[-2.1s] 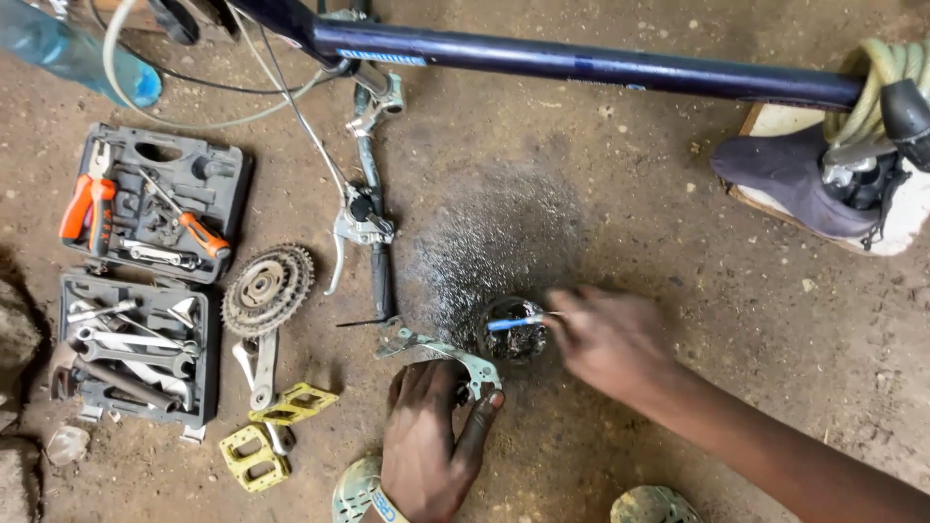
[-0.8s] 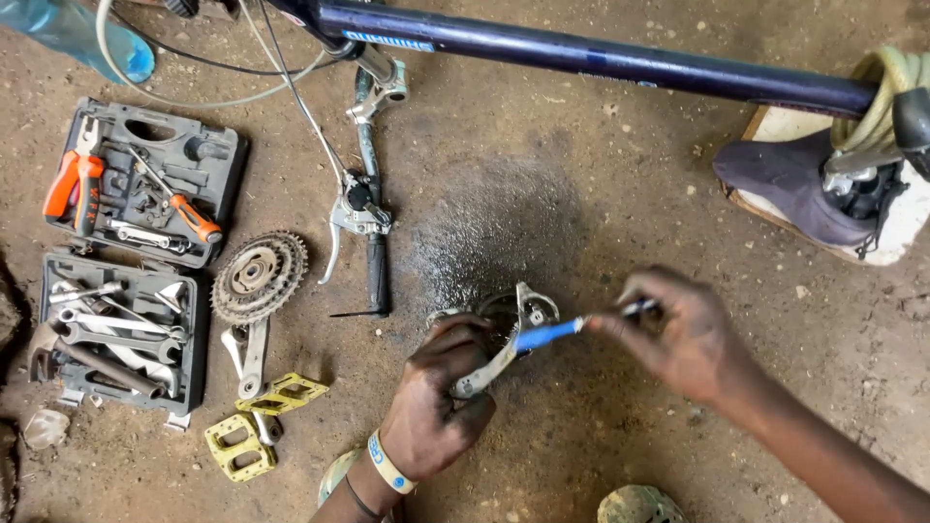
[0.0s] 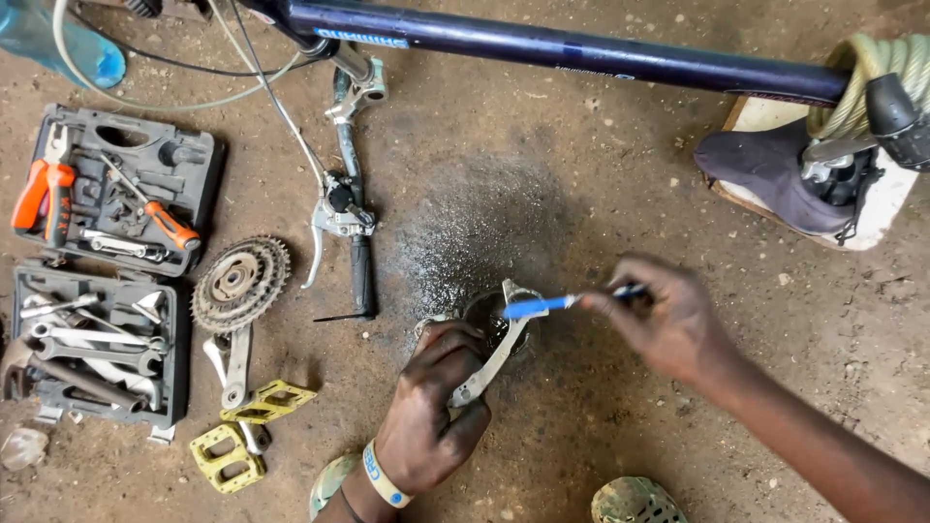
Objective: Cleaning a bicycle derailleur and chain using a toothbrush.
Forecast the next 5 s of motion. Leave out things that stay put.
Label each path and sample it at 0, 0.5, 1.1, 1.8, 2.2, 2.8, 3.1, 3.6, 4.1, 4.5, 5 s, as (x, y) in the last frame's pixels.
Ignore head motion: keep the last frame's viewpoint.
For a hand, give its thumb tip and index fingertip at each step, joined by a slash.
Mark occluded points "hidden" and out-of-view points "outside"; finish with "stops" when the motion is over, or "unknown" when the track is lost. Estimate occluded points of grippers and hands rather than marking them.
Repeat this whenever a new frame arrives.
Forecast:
blue toothbrush: (570, 301) (554, 307) (537, 324) (544, 295) (531, 328) (560, 299) (542, 305) (551, 324) (577, 316) (564, 314) (555, 337)
silver bicycle derailleur: (482, 359) (484, 359) (455, 376) (429, 380) (467, 359) (479, 341) (480, 353) stops
left hand: (479, 411)/(488, 379) (480, 408)/(490, 378) (462, 414)/(462, 398) (442, 405)/(433, 397) (474, 385)/(460, 389) (486, 381)/(474, 376) (481, 383)/(472, 375) (480, 391)/(469, 386) (474, 391)/(461, 392) (481, 395)/(469, 393) (482, 392)/(472, 387)
right hand: (588, 305)/(604, 312) (577, 306)/(594, 314) (544, 308)/(557, 296) (561, 296)/(570, 292) (553, 335)/(554, 332) (570, 315)/(575, 315) (567, 314)/(570, 318) (577, 338)/(577, 347) (593, 324)/(602, 336) (587, 321)/(591, 335) (576, 342)/(579, 351)

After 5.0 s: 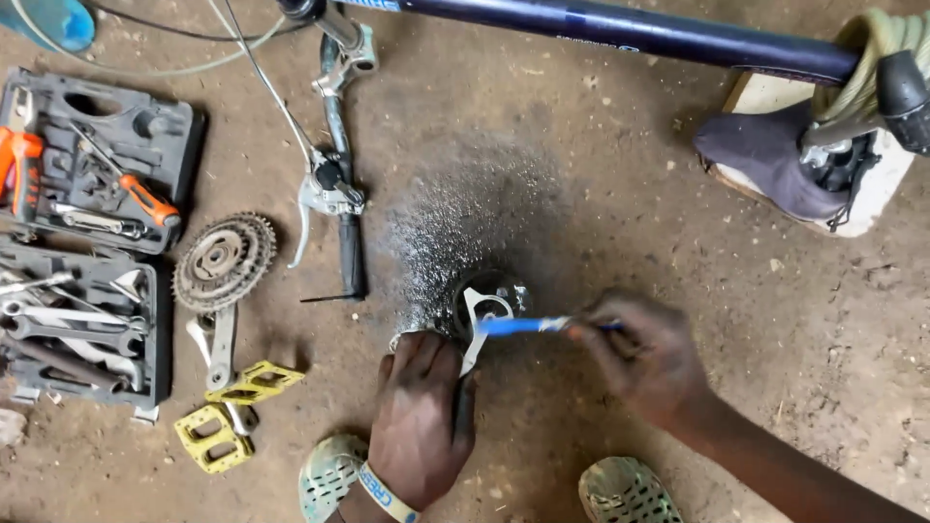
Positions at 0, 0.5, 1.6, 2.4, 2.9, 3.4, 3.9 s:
blue toothbrush: (551, 324) (520, 333) (525, 286) (493, 312) (579, 279) (514, 330) (549, 326)
silver bicycle derailleur: (471, 346) (463, 336) (450, 338) (424, 372) (445, 339) (450, 356) (436, 339)
left hand: (476, 379)/(465, 374) (467, 373)/(454, 371) (424, 331)/(450, 326) (454, 406)/(428, 344) (437, 367)/(431, 331) (444, 343)/(438, 311) (429, 330)/(424, 313)
right hand: (572, 329)/(575, 338) (553, 331)/(550, 334) (546, 304)/(551, 298) (518, 288)/(514, 277) (598, 288)/(606, 284) (542, 325)/(555, 330) (572, 343)/(589, 351)

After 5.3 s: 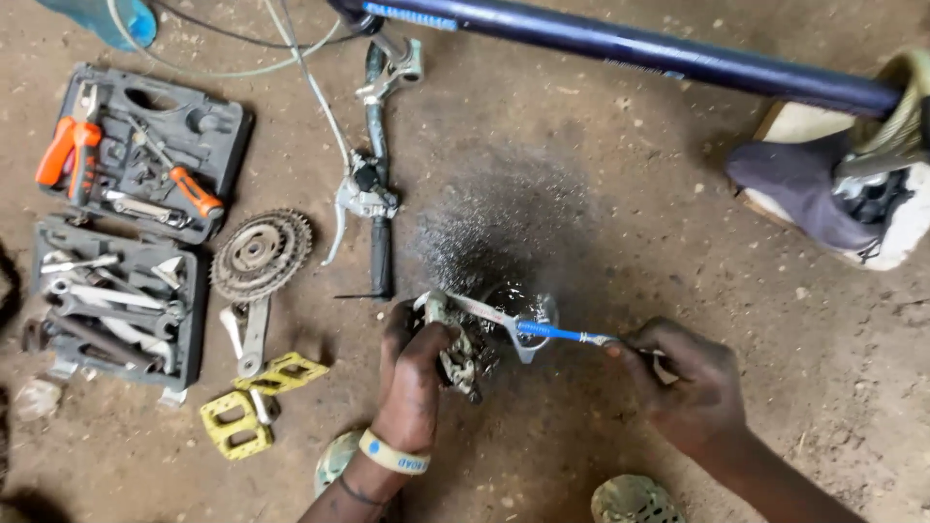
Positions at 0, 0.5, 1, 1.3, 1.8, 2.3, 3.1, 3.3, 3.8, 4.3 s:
blue toothbrush: (591, 338) (546, 334) (559, 339) (570, 334) (571, 301) (562, 323) (544, 339) (569, 349) (590, 309) (537, 314)
silver bicycle derailleur: (465, 343) (477, 364) (492, 382) (485, 370) (496, 353) (493, 345) (502, 358) (513, 370) (483, 337) (480, 334)
left hand: (447, 331)/(447, 328) (457, 351)/(459, 333) (492, 420)/(508, 334) (489, 416)/(513, 331) (511, 393)/(518, 306) (528, 370)/(498, 307) (492, 381)/(490, 314) (490, 387)/(511, 327) (502, 379)/(467, 310) (448, 377)/(453, 347)
right hand: (606, 357)/(613, 368) (584, 332)/(590, 345) (598, 317)/(590, 312) (598, 338)/(596, 336) (596, 329)/(605, 332) (586, 340)/(596, 354) (580, 335)/(578, 336) (598, 355)/(602, 360) (607, 316)/(614, 317) (583, 311)/(563, 300)

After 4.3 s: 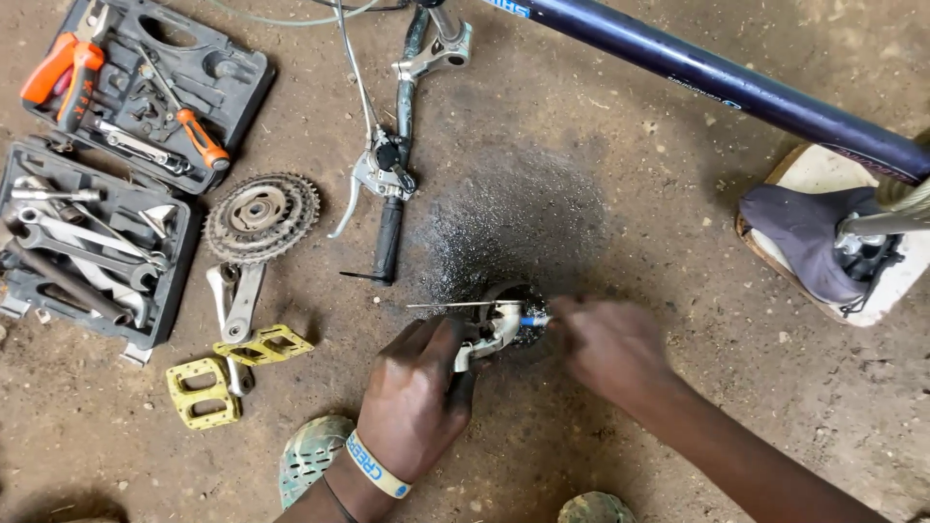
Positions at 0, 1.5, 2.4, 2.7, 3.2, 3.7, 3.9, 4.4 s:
blue toothbrush: (539, 321) (573, 356) (587, 353) (607, 354) (564, 349) (574, 365) (580, 359) (601, 352)
silver bicycle derailleur: (491, 331) (518, 362) (493, 366) (502, 355) (503, 365) (500, 376) (500, 376) (491, 368)
left hand: (452, 370)/(462, 341) (487, 407)/(500, 366) (488, 392)/(487, 361) (498, 384)/(490, 343) (502, 385)/(487, 370) (505, 393)/(499, 383) (505, 387)/(495, 393) (502, 391)/(474, 387)
right hand: (586, 324)/(566, 310) (606, 364)/(614, 380) (607, 361)/(620, 371) (633, 356)/(646, 371) (601, 356)/(605, 367) (589, 369)/(606, 380) (599, 367)/(617, 377) (630, 367)/(625, 367)

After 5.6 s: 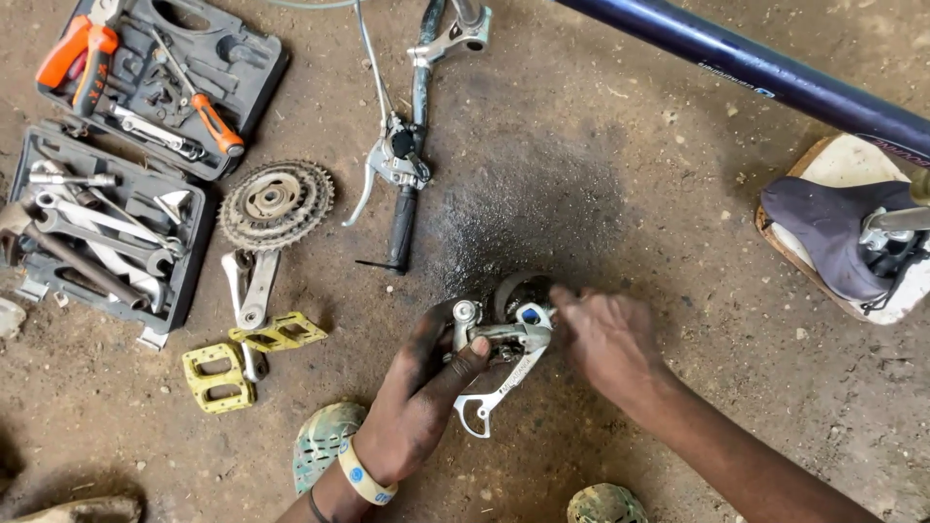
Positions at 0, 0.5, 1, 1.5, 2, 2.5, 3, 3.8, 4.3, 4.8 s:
blue toothbrush: (541, 315) (611, 319) (554, 342) (573, 336) (628, 343) (625, 330) (589, 379) (633, 344) (593, 359) (587, 339)
silver bicycle derailleur: (503, 346) (494, 331) (521, 336) (520, 320) (510, 314) (551, 364) (526, 347) (523, 330) (543, 361) (546, 344)
left hand: (485, 342)/(484, 312) (472, 328)/(468, 323) (497, 338)/(495, 326) (496, 323)/(494, 321) (486, 319)/(494, 313) (515, 329)/(540, 347) (518, 343)/(517, 310) (538, 361)/(516, 298) (563, 380)/(536, 316) (542, 323)/(545, 337)
right hand: (608, 326)/(559, 294) (629, 348)/(632, 342) (590, 365)/(592, 372) (603, 363)/(596, 369) (645, 373)/(652, 378) (613, 366)/(605, 330) (615, 395)/(593, 366) (659, 371)/(648, 359) (618, 366)/(606, 365) (590, 379)/(590, 365)

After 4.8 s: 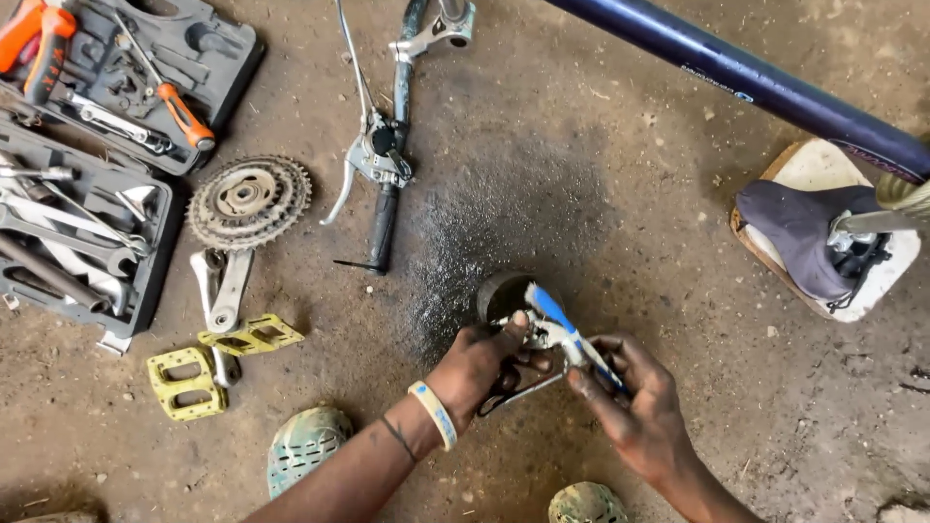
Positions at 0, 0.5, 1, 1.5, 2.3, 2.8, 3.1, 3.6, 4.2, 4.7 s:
blue toothbrush: (573, 340) (547, 305) (524, 308) (542, 289) (498, 308) (529, 320) (518, 319) (535, 312) (522, 314) (538, 304)
silver bicycle derailleur: (532, 346) (516, 330) (511, 343) (515, 325) (503, 320) stops
left hand: (528, 325)/(530, 339) (523, 371)/(516, 340) (530, 377)/(522, 368) (520, 375)/(513, 379) (490, 356)/(478, 341) (467, 370)/(491, 340) (462, 347)/(473, 336) (475, 340)/(452, 319) (479, 347)/(453, 316) (469, 362)/(471, 293)
right hand: (576, 381)/(575, 366) (556, 337)/(555, 329) (527, 329)/(535, 336) (542, 312)/(546, 315) (547, 341)/(522, 301) (563, 354)/(547, 316) (559, 348)/(541, 319) (560, 350)/(553, 332) (566, 319)/(540, 303) (576, 302)/(557, 277)

